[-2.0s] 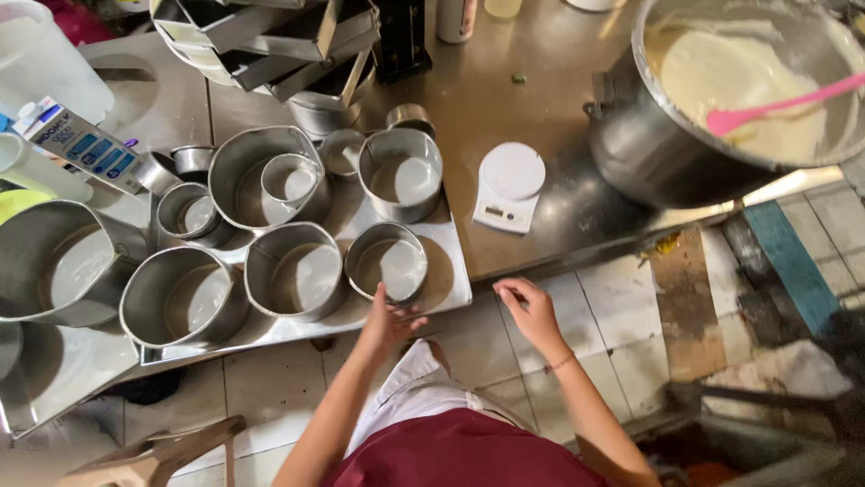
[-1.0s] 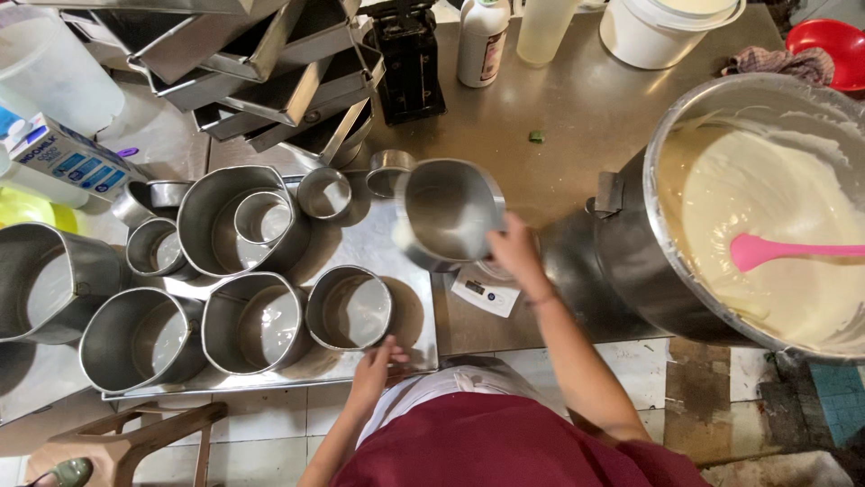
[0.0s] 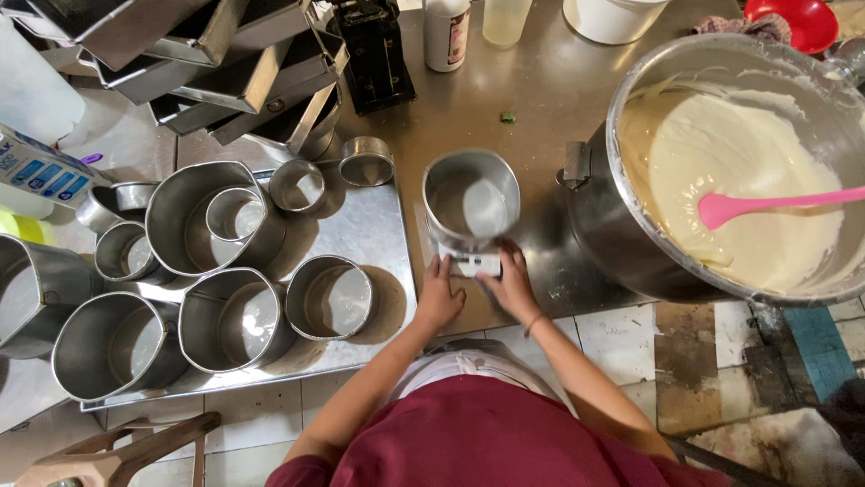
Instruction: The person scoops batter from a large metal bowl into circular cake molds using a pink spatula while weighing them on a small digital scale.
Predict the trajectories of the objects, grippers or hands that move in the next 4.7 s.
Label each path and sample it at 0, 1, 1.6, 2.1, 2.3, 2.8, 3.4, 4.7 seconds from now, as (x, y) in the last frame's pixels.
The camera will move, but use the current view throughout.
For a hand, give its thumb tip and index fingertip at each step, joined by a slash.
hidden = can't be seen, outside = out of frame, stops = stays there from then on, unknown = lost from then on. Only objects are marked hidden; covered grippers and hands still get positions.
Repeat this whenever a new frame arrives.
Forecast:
round metal cake mold: (470, 200) (470, 200) (470, 200) (470, 200) (470, 200) (470, 200) (470, 200) (633, 226)
small white digital scale: (472, 248) (470, 220) (469, 219) (469, 219) (468, 219) (471, 256) (504, 226) (504, 226)
pink plastic ladle spatula: (781, 203) (781, 203) (781, 203) (781, 203) (781, 203) (781, 203) (781, 203) (743, 203)
left hand: (463, 291)/(448, 252) (454, 331)/(468, 319) (449, 331)/(465, 322) (446, 329)/(464, 320) (446, 328)/(464, 320) (441, 306)/(454, 301) (436, 275)/(433, 266) (505, 265)/(495, 264)
right hand: (476, 274)/(494, 241) (492, 250)/(487, 233) (492, 251)/(486, 232) (494, 252)/(487, 232) (496, 255)/(486, 232) (500, 298)/(490, 270) (508, 301)/(493, 278) (739, 214)/(729, 226)

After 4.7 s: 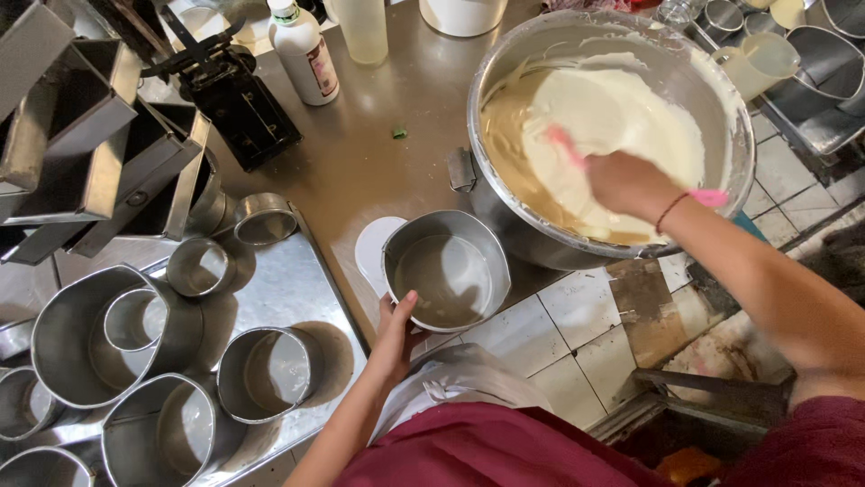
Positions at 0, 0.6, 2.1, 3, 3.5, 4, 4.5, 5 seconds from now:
round metal cake mold: (446, 271) (409, 275) (406, 280) (404, 284) (402, 298) (396, 301) (409, 299) (425, 285)
pink plastic ladle spatula: (604, 169) (630, 142) (594, 193) (618, 184) (546, 261) (534, 260) (636, 140) (558, 192)
left hand: (411, 293)/(408, 290) (407, 264)/(405, 265) (405, 275)/(406, 270) (414, 265)/(408, 259) (419, 254)/(402, 259) (416, 259)/(399, 263) (415, 273)/(417, 271) (419, 274)/(415, 269)
right hand: (605, 180)/(601, 192) (649, 155)/(622, 148) (626, 226)/(611, 232) (629, 181)/(611, 206) (567, 287)/(554, 265) (551, 289)/(546, 266) (653, 154)/(643, 185) (574, 187)/(555, 204)

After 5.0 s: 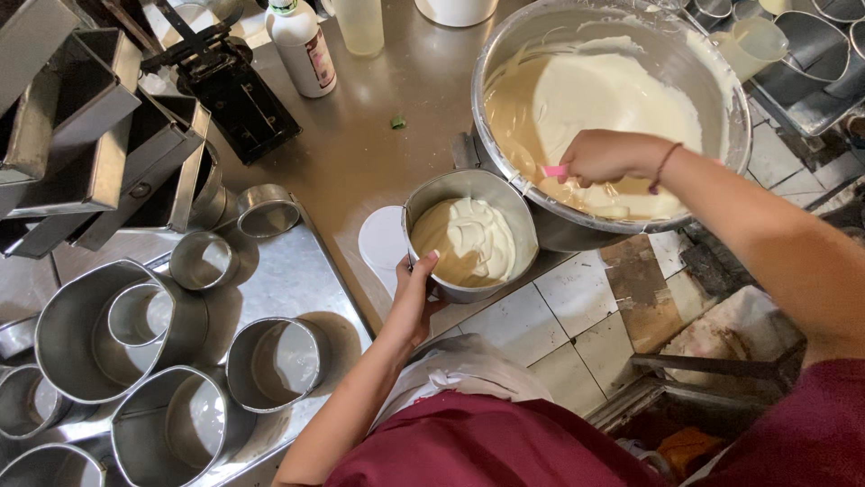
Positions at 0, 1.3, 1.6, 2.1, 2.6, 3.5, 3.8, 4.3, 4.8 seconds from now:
round metal cake mold: (469, 235) (461, 230) (459, 239) (464, 237) (463, 238) (464, 228) (456, 232) (454, 240) (441, 248)
pink plastic ladle spatula: (565, 172) (555, 231) (572, 236) (632, 147) (611, 168) (644, 181) (539, 230) (531, 250) (579, 215)
left hand: (430, 255)/(425, 253) (424, 245)/(409, 249) (422, 252)/(405, 256) (421, 261)/(421, 260) (423, 262)/(422, 261) (425, 251)/(422, 249) (421, 250)/(404, 254) (422, 259)/(402, 259) (407, 281)/(406, 278)
right hand: (581, 167)/(561, 184) (574, 255)/(566, 238) (574, 255)/(568, 233) (663, 185)/(647, 195) (602, 167)/(598, 186) (667, 210)/(648, 173) (552, 258)/(548, 238) (545, 265)/(525, 248) (597, 228)/(564, 246)

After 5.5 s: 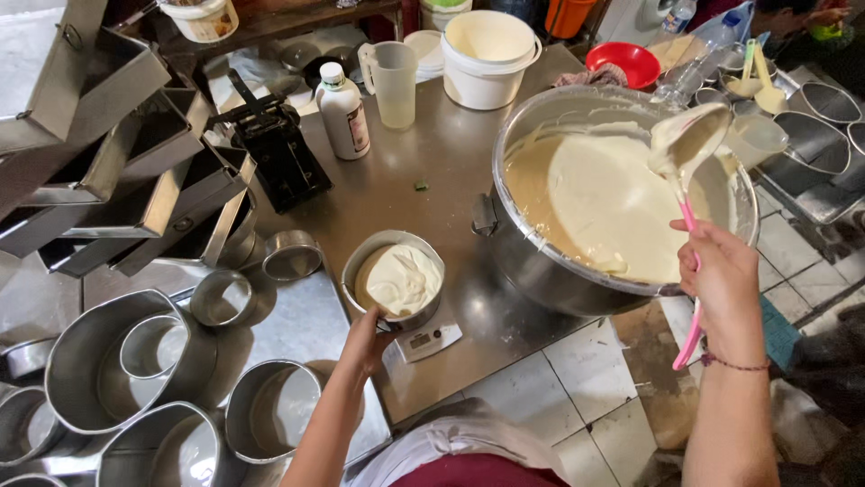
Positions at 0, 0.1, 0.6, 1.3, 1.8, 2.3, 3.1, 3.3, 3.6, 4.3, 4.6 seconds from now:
pink plastic ladle spatula: (688, 216) (685, 213) (686, 215) (676, 219) (645, 201) (605, 230) (596, 168) (460, 247) (450, 266) (450, 272) (528, 185)
left hand: (384, 313)/(394, 302) (388, 309)/(395, 299) (378, 281)/(381, 287) (419, 395)/(418, 388) (395, 398)/(385, 407) (376, 414)/(368, 428) (376, 425)/(362, 426) (373, 429)/(365, 429) (364, 435)/(353, 440) (365, 443)/(362, 442) (366, 441)/(364, 440)
right hand: (691, 234)/(670, 226) (687, 233)/(670, 224) (688, 235)/(671, 223) (678, 238)/(660, 227) (656, 207)/(642, 203) (614, 228)/(599, 250) (610, 207)/(596, 151) (470, 278)/(464, 247) (460, 286)/(454, 262) (457, 274)/(439, 280) (535, 202)/(519, 211)

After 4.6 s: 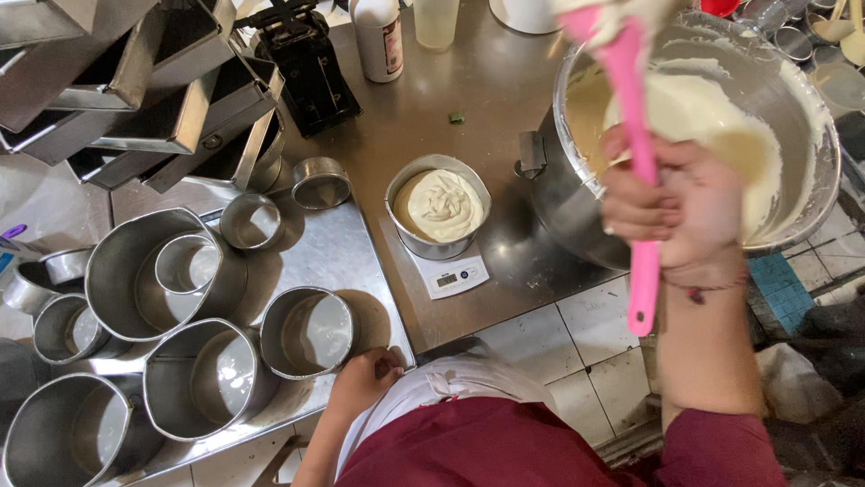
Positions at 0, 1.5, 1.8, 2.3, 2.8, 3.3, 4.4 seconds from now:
pink plastic ladle spatula: (637, 124) (743, 138) (760, 85) (500, 216) (491, 230) (699, 142) (500, 197)
left hand: (399, 372)/(396, 370) (408, 362)/(405, 360) (410, 353)/(410, 355) (402, 356)/(404, 358) (402, 357)/(403, 357) (406, 357)/(406, 357) (429, 298)/(398, 257)
right hand: (637, 145)/(623, 155) (774, 147)/(725, 157) (763, 123)/(771, 80) (512, 235)/(506, 215) (500, 234)/(476, 236) (695, 160)/(687, 187) (519, 219)/(510, 203)

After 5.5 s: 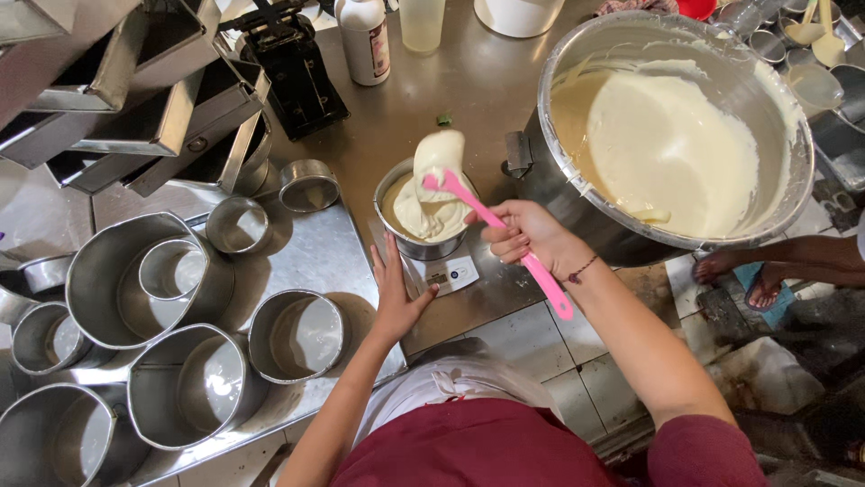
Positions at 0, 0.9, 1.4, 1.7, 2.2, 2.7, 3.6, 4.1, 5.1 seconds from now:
round metal cake mold: (426, 207) (426, 207) (426, 207) (426, 207) (428, 206) (418, 236) (384, 224) (391, 256) (375, 240)
pink plastic ladle spatula: (487, 215) (741, 168) (750, 217) stops
left hand: (438, 288)/(390, 232) (422, 295)/(374, 250) (414, 306)/(364, 264) (416, 289)/(371, 254) (413, 228)/(389, 219) (388, 242)/(375, 237) (360, 243)/(337, 236) (348, 272)/(371, 270) (343, 255)/(352, 263)
right hand: (488, 208)/(475, 222) (756, 170)/(744, 164) (789, 188)/(775, 170) (607, 237)/(590, 241) (474, 214)/(482, 195) (478, 172)/(454, 156) (464, 200)/(418, 213) (502, 280)/(475, 248) (409, 316)/(416, 243)

